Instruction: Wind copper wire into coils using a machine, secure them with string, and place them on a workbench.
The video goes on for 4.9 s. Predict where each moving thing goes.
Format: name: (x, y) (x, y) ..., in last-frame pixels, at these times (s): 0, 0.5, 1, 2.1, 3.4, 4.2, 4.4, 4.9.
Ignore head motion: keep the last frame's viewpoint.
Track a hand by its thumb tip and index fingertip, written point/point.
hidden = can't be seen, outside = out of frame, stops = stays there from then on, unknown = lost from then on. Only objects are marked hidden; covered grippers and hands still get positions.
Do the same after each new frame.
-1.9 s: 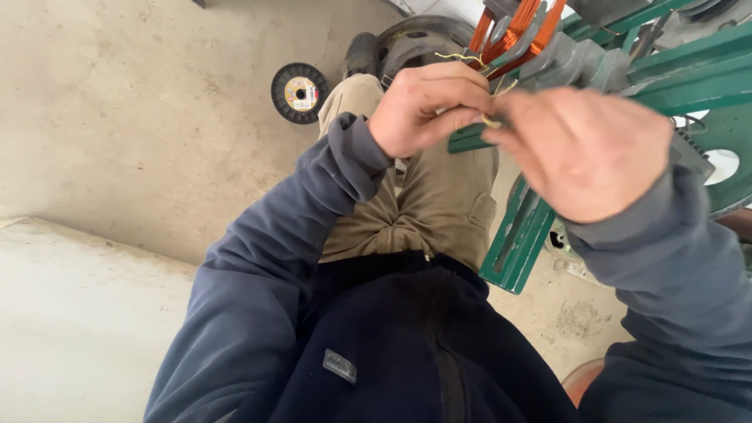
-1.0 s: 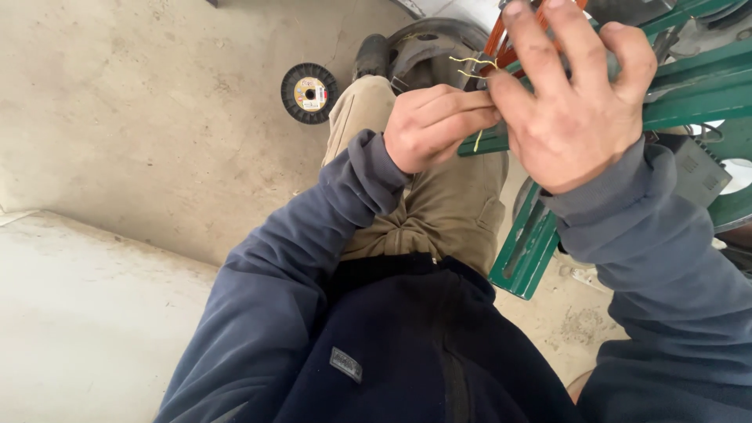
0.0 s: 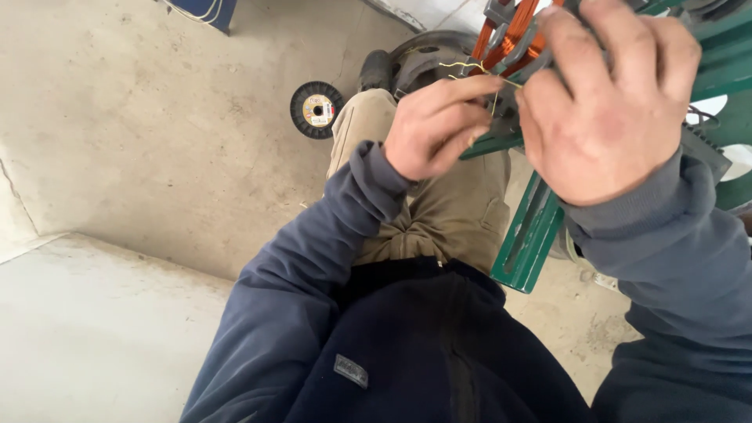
yellow string ends: (498, 87) (511, 89) (495, 91) (491, 95) (452, 61) (459, 74) (474, 77) (479, 87)
left hand: (475, 125)/(480, 111) (494, 92)/(495, 60) (477, 112)/(485, 98) (461, 129)/(479, 112) (447, 89)/(447, 54) (446, 83)/(442, 103) (457, 99)/(458, 107) (464, 103)/(471, 113)
right hand: (557, 105)/(558, 88) (565, 130)/(564, 132) (533, 133)/(532, 105) (525, 103)/(530, 95) outside (575, 122)/(595, 111) (595, 114)/(616, 107) (704, 219)/(711, 192)

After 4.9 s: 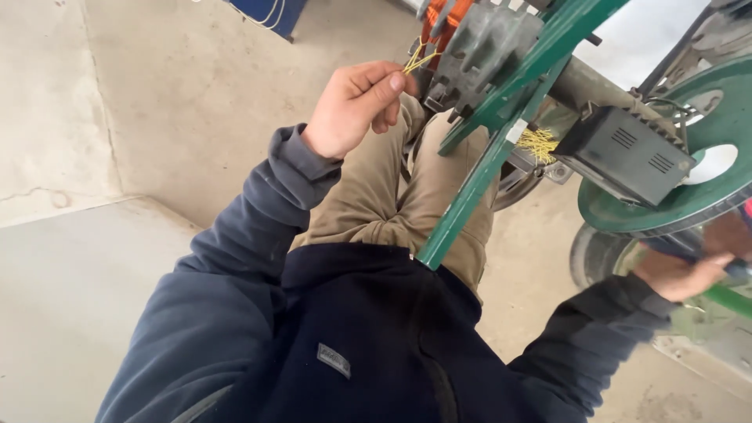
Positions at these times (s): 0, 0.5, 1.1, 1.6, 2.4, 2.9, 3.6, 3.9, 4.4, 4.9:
red and blue cutting pliers: (711, 249) (633, 290) (461, 213) (426, 119) (431, 110) (424, 109) (416, 102) (421, 98) (416, 231) (441, 281)
yellow string ends: (415, 62) (409, 63) (404, 66) (401, 67) (400, 65) (394, 60) (386, 55) (382, 53) (385, 141) (535, 149)
left hand: (396, 77)/(412, 91) (393, 76)/(410, 93) (389, 83)/(406, 97) (386, 82)/(402, 100) (384, 79)/(400, 97) (376, 71)/(395, 90) (364, 58)/(384, 79) (362, 58)/(382, 79) (374, 148)/(379, 148) (532, 141)/(533, 131)
right hand: (725, 256)/(743, 226) (650, 293)/(648, 255) (446, 231)/(454, 202) (397, 154)/(399, 125) (403, 138)/(406, 126) (399, 137)/(406, 114) (388, 135)/(392, 98) (394, 131)/(399, 100) (416, 265)/(408, 244) (423, 307)/(425, 288)

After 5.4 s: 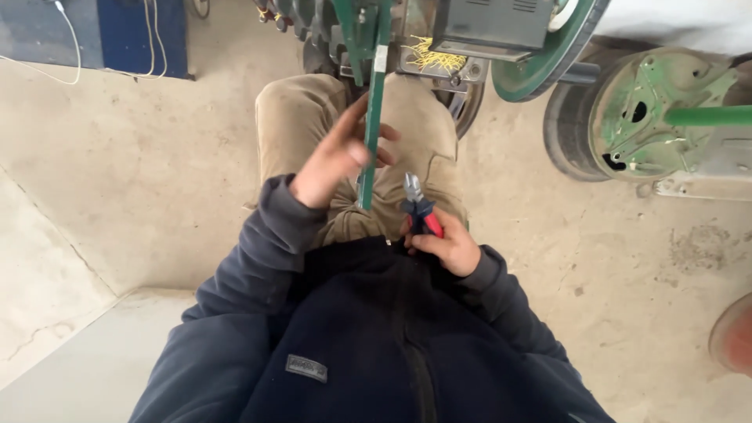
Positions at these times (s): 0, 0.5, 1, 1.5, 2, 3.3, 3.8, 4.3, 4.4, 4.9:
red and blue cutting pliers: (419, 209) (424, 211) (395, 197) (383, 202) (383, 204) (425, 159) (360, 110) (320, 63) (319, 62) (321, 55)
yellow string ends: hidden hidden hidden hidden hidden (279, 11) (264, 19) (260, 21) stops
green winding arm with stepped metal coil forms: (358, 35) (369, 14) (396, 13) outside outside stops
copper wire coils: (273, 12) outside outside outside outside stops
left hand: (358, 139)/(378, 102) (303, 91)/(325, 93) (356, 138)/(361, 106) (265, 19)/outside (208, 20)/(213, 12) (298, 18)/(306, 33) (258, 34)/(278, 68) (250, 43)/(269, 76) stops
right hand: (414, 242)/(403, 215) (416, 240)/(406, 206) (394, 225)/(381, 197) (382, 225)/(371, 203) (383, 225)/(369, 204) (424, 185)/(409, 155) (371, 137)/(353, 125) (318, 102)/(307, 75) (318, 100)/(303, 70) (319, 90)/(308, 73)

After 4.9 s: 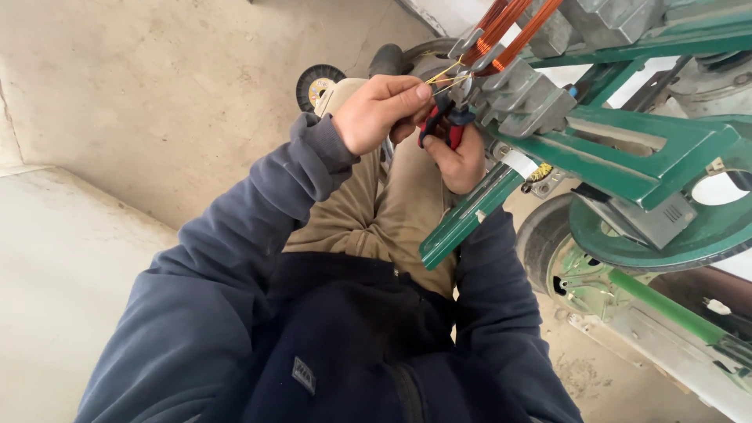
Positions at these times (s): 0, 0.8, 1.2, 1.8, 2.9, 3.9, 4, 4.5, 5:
red and blue cutting pliers: (451, 114) (452, 109) (441, 107) (444, 101) (475, 288) hidden hidden hidden hidden
yellow string ends: (444, 78) (441, 77) (435, 72) (432, 74) (535, 169) hidden hidden hidden hidden
green winding arm with stepped metal coil forms: (587, 100) (587, 100) (587, 100) (587, 100) (587, 100) (507, 121) (509, 131) (543, 152) (556, 159)
copper wire coils: (511, 33) (511, 33) (511, 33) (511, 33) (511, 33) (475, 77) (479, 86) (502, 146) (495, 156)
left hand: (425, 87)/(419, 118) (428, 86)/(423, 117) (421, 75)/(414, 109) (418, 74)/(411, 111) (531, 174)/(542, 154) (441, 162)/(452, 110) (444, 165)/(450, 106) (454, 183)/(456, 172) (416, 263)/(435, 235)
right hand: (429, 139)/(429, 119) (432, 134)/(432, 111) (427, 136)/(425, 111) (426, 129)/(425, 103) (469, 302)/(460, 267) unknown

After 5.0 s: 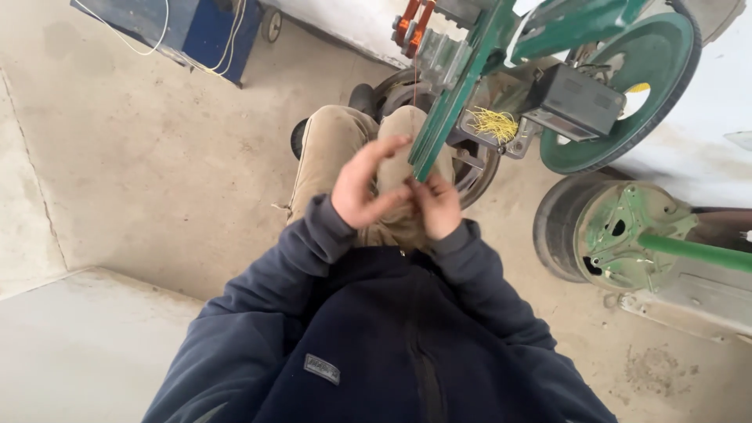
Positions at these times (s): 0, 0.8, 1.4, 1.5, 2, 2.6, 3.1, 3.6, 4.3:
green winding arm with stepped metal coil forms: (482, 47) outside stops
copper wire coils: (414, 26) outside outside outside outside outside outside outside outside
left hand: (408, 193)/(413, 155) (379, 110)/(394, 101) (378, 64)/(398, 53) (391, 52)/(406, 40) (413, 20)/outside (414, 1)/outside (423, 10)/outside (420, 8)/outside (418, 6)/outside
right hand: (419, 180)/(412, 180) (418, 104)/(414, 89) (416, 89)/(412, 74) (406, 95)/(400, 80) (419, 48)/(414, 40) (421, 3)/outside (444, 16)/outside (444, 11)/outside (427, 66)/(433, 30)

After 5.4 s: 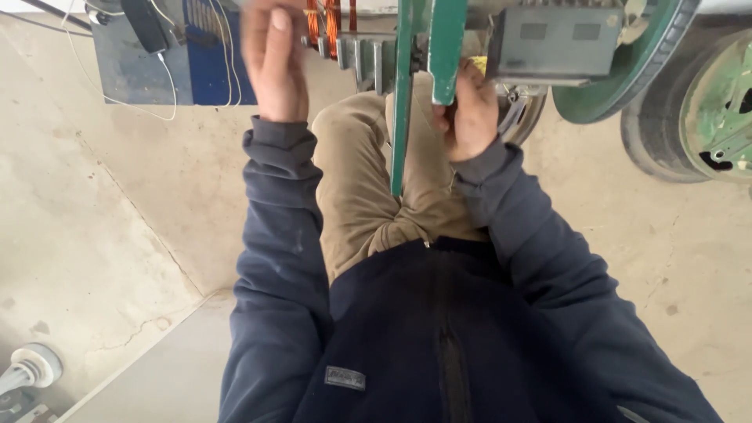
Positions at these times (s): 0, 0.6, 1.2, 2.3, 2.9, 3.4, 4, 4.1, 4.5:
green winding arm with stepped metal coil forms: (405, 47) (418, 30) (426, 27) (429, 27) (432, 22) (422, 29) stops
copper wire coils: (329, 26) (331, 7) (334, 11) (341, 19) (339, 14) (331, 16) stops
left hand: (275, 24)/(276, 20) (308, 56)/(302, 29) (249, 161)/(251, 160) (236, 65)/(236, 62) (259, 2)/outside (290, 81)/(297, 84) (302, 56)/(293, 53) (301, 48)/(299, 49) (303, 43)/(310, 53)
right hand: (455, 70)/(448, 76) (395, 167)/(405, 105) (398, 160)/(400, 121) (399, 160)/(394, 126) (400, 162)/(394, 129) (397, 161)/(389, 134) stops

